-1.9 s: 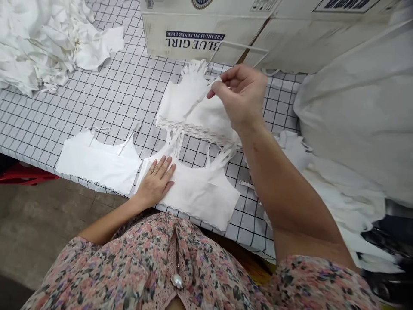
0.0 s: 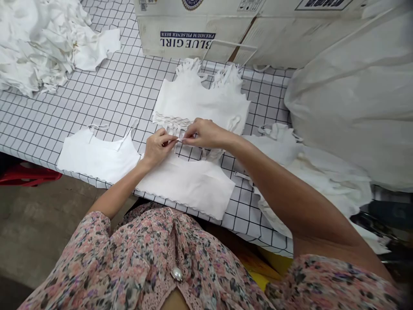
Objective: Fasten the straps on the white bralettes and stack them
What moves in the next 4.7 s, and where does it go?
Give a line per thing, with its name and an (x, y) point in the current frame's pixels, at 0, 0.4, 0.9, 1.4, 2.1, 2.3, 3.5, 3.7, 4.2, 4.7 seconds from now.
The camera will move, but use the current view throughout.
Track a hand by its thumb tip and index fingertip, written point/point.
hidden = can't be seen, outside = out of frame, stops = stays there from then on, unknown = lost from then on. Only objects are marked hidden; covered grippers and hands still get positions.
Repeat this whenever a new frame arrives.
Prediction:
left hand: (178, 139)/(177, 140) (171, 136)/(173, 134) (183, 148)/(192, 155) (182, 150)/(189, 156) (175, 162)/(174, 165) (174, 160)/(173, 161) (174, 169)/(171, 171) stops
right hand: (179, 143)/(186, 146) (209, 137)/(215, 142) (180, 167)/(177, 160) (181, 158)/(187, 163) (177, 162)/(170, 159) (176, 157)/(175, 158) (172, 167)/(176, 169) stops

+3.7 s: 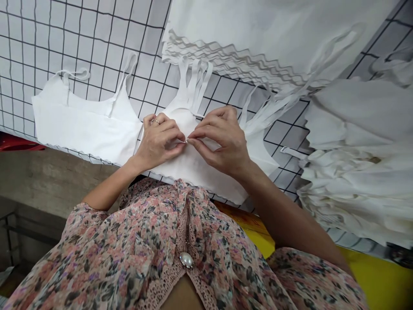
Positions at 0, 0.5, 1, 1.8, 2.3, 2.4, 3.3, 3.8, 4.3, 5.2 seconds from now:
white bralette with thin straps: (201, 160) (201, 160) (201, 160) (200, 160) (200, 160) (200, 160) (205, 158) (200, 157) (196, 153) (199, 152)
left hand: (184, 141)/(180, 143) (184, 142)/(181, 142) (182, 141)/(181, 142) (183, 140)/(181, 141) (182, 139)/(182, 142) (182, 140)/(182, 142) (183, 138)/(176, 135) (166, 132)/(160, 129) (170, 158)/(180, 131) (295, 83)/(299, 71)
right hand: (183, 140)/(187, 141) (184, 142)/(186, 142) (184, 141)/(189, 141) (184, 141)/(188, 140) (188, 139)/(188, 142) (189, 139)/(189, 143) (189, 112)/(197, 109) (187, 62)/(189, 70) (188, 170)/(181, 145) (316, 55)/(306, 64)

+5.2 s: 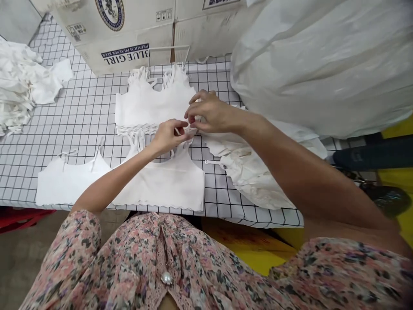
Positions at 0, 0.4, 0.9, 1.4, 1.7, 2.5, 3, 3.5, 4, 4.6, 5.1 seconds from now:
left hand: (188, 136)/(187, 131) (190, 138)/(191, 142) (203, 144)/(209, 161) (198, 156)/(204, 161) (189, 161)/(195, 170) (189, 178)/(187, 170) (183, 168)/(179, 165) (175, 176)/(172, 172) (180, 177)/(175, 178) stops
right hand: (190, 124)/(190, 127) (230, 142)/(233, 138) (198, 162)/(196, 158) (190, 168)/(193, 171) (189, 170)/(185, 164) (188, 166)/(190, 170) (181, 166)/(178, 169) (185, 167)/(185, 171) (177, 173)/(177, 177) stops

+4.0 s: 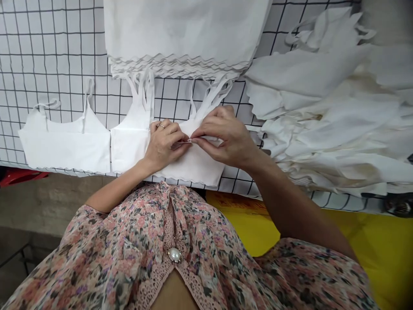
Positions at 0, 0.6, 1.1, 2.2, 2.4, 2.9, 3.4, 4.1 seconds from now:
right hand: (190, 138)/(189, 143) (192, 138)/(192, 143) (191, 140)/(192, 144) (192, 141)/(193, 144) (192, 141)/(192, 144) (194, 141)/(193, 144) (195, 142)/(194, 145) (190, 138)/(199, 144)

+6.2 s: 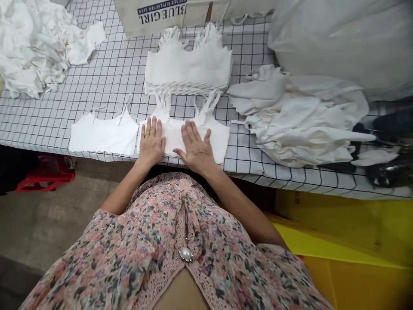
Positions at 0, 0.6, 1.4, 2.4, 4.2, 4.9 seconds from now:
white bralette with thin straps: hidden hidden hidden (200, 76) (214, 86) (199, 83)
left hand: (164, 139)/(159, 122) (155, 136)/(149, 123) (151, 137)/(151, 128) (182, 81)/(182, 86) (177, 101)/(171, 105) (152, 80)/(145, 90)
right hand: (176, 149)/(183, 127) (242, 125)/(234, 121) unknown

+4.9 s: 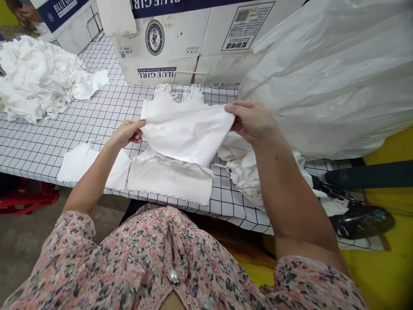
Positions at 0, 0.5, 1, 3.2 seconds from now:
white bralette with thin straps: (188, 133) (172, 149) (180, 132) (170, 122)
left hand: (149, 125)/(142, 132) (161, 147)/(161, 141) (184, 117)/(177, 113) (179, 97)/(167, 96)
right hand: (218, 111)/(224, 113) (181, 142)/(177, 142) unknown

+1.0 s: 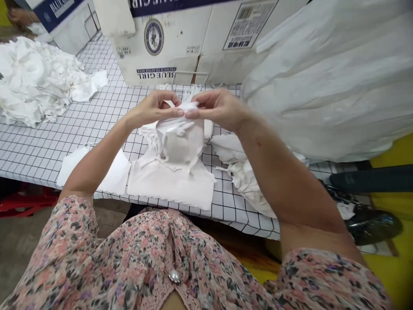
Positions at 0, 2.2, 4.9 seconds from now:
white bralette with thin straps: (181, 136) (170, 127) (190, 86)
left hand: (184, 120)/(177, 116) (180, 102)/(166, 101) (134, 76)/(137, 75)

